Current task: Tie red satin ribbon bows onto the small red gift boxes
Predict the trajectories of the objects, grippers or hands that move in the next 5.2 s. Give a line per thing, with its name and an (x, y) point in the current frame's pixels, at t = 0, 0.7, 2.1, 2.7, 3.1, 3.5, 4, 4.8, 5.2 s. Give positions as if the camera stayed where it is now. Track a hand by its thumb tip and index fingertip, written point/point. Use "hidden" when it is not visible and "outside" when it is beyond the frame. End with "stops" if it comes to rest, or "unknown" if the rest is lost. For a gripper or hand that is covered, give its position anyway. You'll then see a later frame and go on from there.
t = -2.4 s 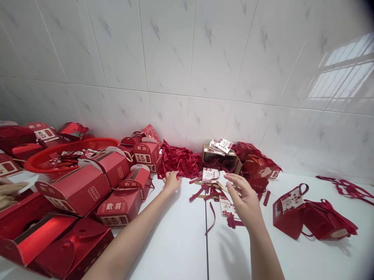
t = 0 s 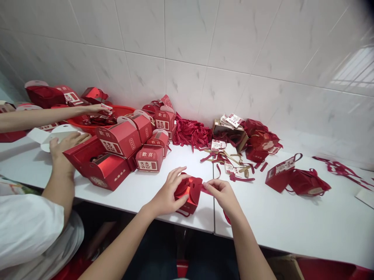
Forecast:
red satin ribbon: (209, 191) (202, 187) (244, 196) (186, 199) (183, 197) (184, 181) (187, 186) stops
left hand: (185, 194)/(191, 180) (188, 186)/(191, 188) (175, 182)/(173, 179) (173, 183)/(170, 181) (170, 177)/(168, 184) (162, 178)/(160, 178) (178, 183)/(171, 192) (165, 186)/(158, 187) (171, 196)/(173, 199)
right hand: (203, 183)/(202, 188) (196, 183)/(195, 189) (323, 194)/(307, 195) (183, 176)/(181, 180) (194, 176)/(192, 175) (206, 190)/(205, 186) (207, 185)/(208, 186) (215, 187)/(217, 191) (206, 196)/(202, 208)

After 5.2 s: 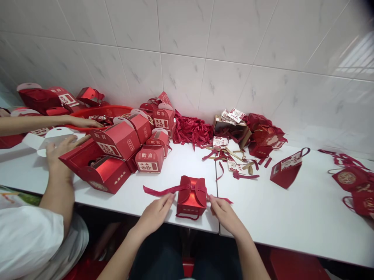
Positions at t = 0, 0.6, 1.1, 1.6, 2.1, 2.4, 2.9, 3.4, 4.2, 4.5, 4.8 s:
shiny red gift box with cord handle: (192, 198) (192, 198) (192, 198) (192, 198) (192, 198) (192, 198) (192, 198) (192, 198) (192, 204) (195, 205) (197, 205)
red satin ribbon: (192, 189) (191, 183) (193, 184) (202, 149) (193, 167) (196, 163) (194, 189) (193, 189) (194, 192) (194, 193) (196, 190)
left hand: (174, 198)/(176, 201) (156, 158)/(157, 153) (185, 146)/(191, 143) (202, 152)/(199, 165) (188, 160)/(184, 174) (184, 167)/(189, 166) (147, 193)/(144, 197) (187, 189)/(181, 186) (192, 191)/(197, 197) (185, 196)/(196, 189) (188, 198)/(197, 192)
right hand: (210, 197)/(207, 210) (235, 167)/(231, 163) (220, 150)/(218, 149) (207, 152)/(203, 152) (207, 167)/(196, 170) (218, 167)/(209, 162) (244, 188)/(249, 181) (202, 187)/(204, 177) (203, 193)/(201, 197) (194, 195)/(190, 198) (197, 197)/(197, 200)

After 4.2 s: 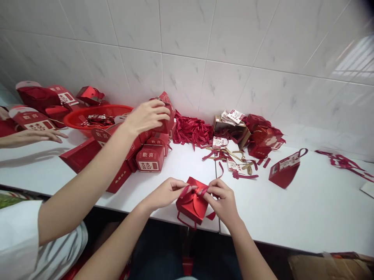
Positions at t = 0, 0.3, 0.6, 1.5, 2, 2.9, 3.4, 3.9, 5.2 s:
shiny red gift box with cord handle: (193, 202) (196, 203) (198, 203) (194, 199) (195, 197) (195, 197) (200, 202) (280, 179) (279, 176)
matte red gift box with gold characters: (150, 158) (150, 158) (150, 158) (150, 158) (150, 158) (150, 158) (150, 158) (150, 158) (178, 192)
red satin ribbon: (195, 191) (195, 192) (197, 189) (195, 192) (195, 189) (194, 192) (200, 195) (284, 172) (285, 167)
left hand: (193, 189)/(198, 195) (186, 195)/(197, 188) (189, 196)/(198, 190) (185, 187)/(187, 192) (188, 185)/(183, 192) (185, 185)/(177, 192) (191, 187)/(186, 192) (173, 184)/(172, 176) (175, 204)/(175, 189)
right hand: (204, 191)/(202, 196) (195, 194)/(191, 197) (197, 196)/(198, 199) (206, 191)/(206, 191) (209, 187)/(210, 191) (212, 195)/(212, 192) (209, 224)/(212, 180) (275, 188)/(309, 185) (187, 147)/(188, 144)

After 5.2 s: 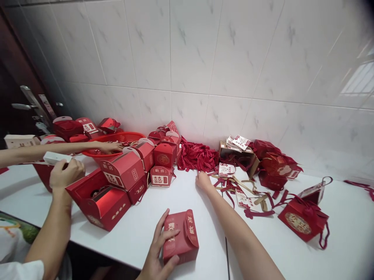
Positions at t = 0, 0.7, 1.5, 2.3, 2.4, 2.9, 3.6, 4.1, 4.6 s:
matte red gift box with gold characters: (181, 236) (192, 241) (200, 243) (198, 248) (197, 250) (193, 242) (192, 248) stops
red satin ribbon: (198, 171) (313, 187) (234, 266) (220, 273) (218, 264) (223, 251) (210, 251) (211, 252) (207, 243)
left hand: (175, 254)/(177, 232) (186, 253)/(189, 234) (197, 231)/(205, 227) (194, 222)/(199, 221) (192, 221)/(197, 218) (179, 231)/(178, 224) (176, 231)/(174, 224) (176, 234)/(173, 226) (181, 216)/(181, 222)
right hand: (193, 175)/(194, 171) (314, 190)/(331, 189) (213, 234)/(216, 224) (203, 227)/(199, 220) (202, 226)/(200, 226) (231, 219)/(230, 232) (187, 221)/(188, 236) (187, 220)/(188, 235) (186, 218)/(184, 223)

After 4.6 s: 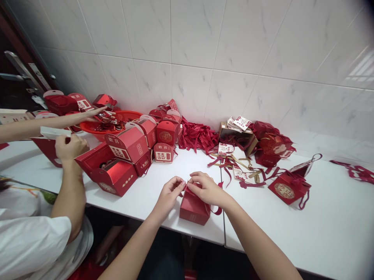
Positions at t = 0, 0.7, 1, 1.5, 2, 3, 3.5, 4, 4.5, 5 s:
red satin ribbon: (207, 201) (198, 194) (198, 195) (197, 191) (197, 188) (206, 190) (205, 190) (215, 150) (208, 170) (208, 175)
left hand: (185, 181)/(184, 186) (192, 188)/(187, 189) (187, 189)/(181, 196) (180, 196)/(182, 199) (165, 173)/(165, 171) (207, 144)/(205, 150) (208, 149)/(208, 153) (214, 154)/(211, 164) (207, 166)/(207, 177) (177, 173)/(178, 171)
right hand: (189, 183)/(187, 187) (210, 198)/(212, 202) (216, 196)/(219, 202) (217, 204)/(211, 218) (235, 190)/(236, 191) (237, 153)/(230, 159) (239, 151)/(230, 157) (228, 151)/(224, 150) (221, 171)/(210, 170) (244, 184)/(240, 176)

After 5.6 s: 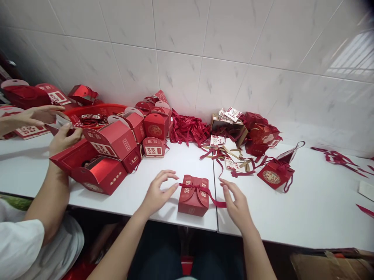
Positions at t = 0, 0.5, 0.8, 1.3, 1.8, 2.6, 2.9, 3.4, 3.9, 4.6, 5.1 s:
matte red gift box with gold characters: (194, 195) (194, 195) (194, 195) (197, 205) (195, 205) (195, 201) (195, 202) (229, 206) (281, 193) stops
red satin ribbon: (196, 187) (194, 187) (195, 189) (197, 193) (196, 195) (196, 194) (195, 194) (233, 195) (290, 185) stops
red satin ribbon: hidden hidden hidden hidden hidden hidden hidden hidden (184, 142) (193, 187) (208, 200)
left hand: (176, 183)/(177, 181) (184, 186)/(178, 181) (176, 192)/(176, 194) (191, 193)/(200, 194) (192, 194)/(199, 198) (178, 185)/(176, 191) (178, 190)/(177, 193) (188, 192)/(193, 180) (192, 149)/(190, 146) (175, 236)/(184, 218) (130, 160)/(140, 152)
right hand: (225, 188)/(220, 180) (211, 188)/(217, 187) (217, 190)/(219, 199) (196, 196)/(195, 199) (200, 200)/(199, 200) (214, 201)/(216, 203) (214, 204)/(216, 205) (239, 219)/(242, 193) (256, 199)/(280, 192) (200, 183)/(192, 184) (216, 185)/(217, 181)

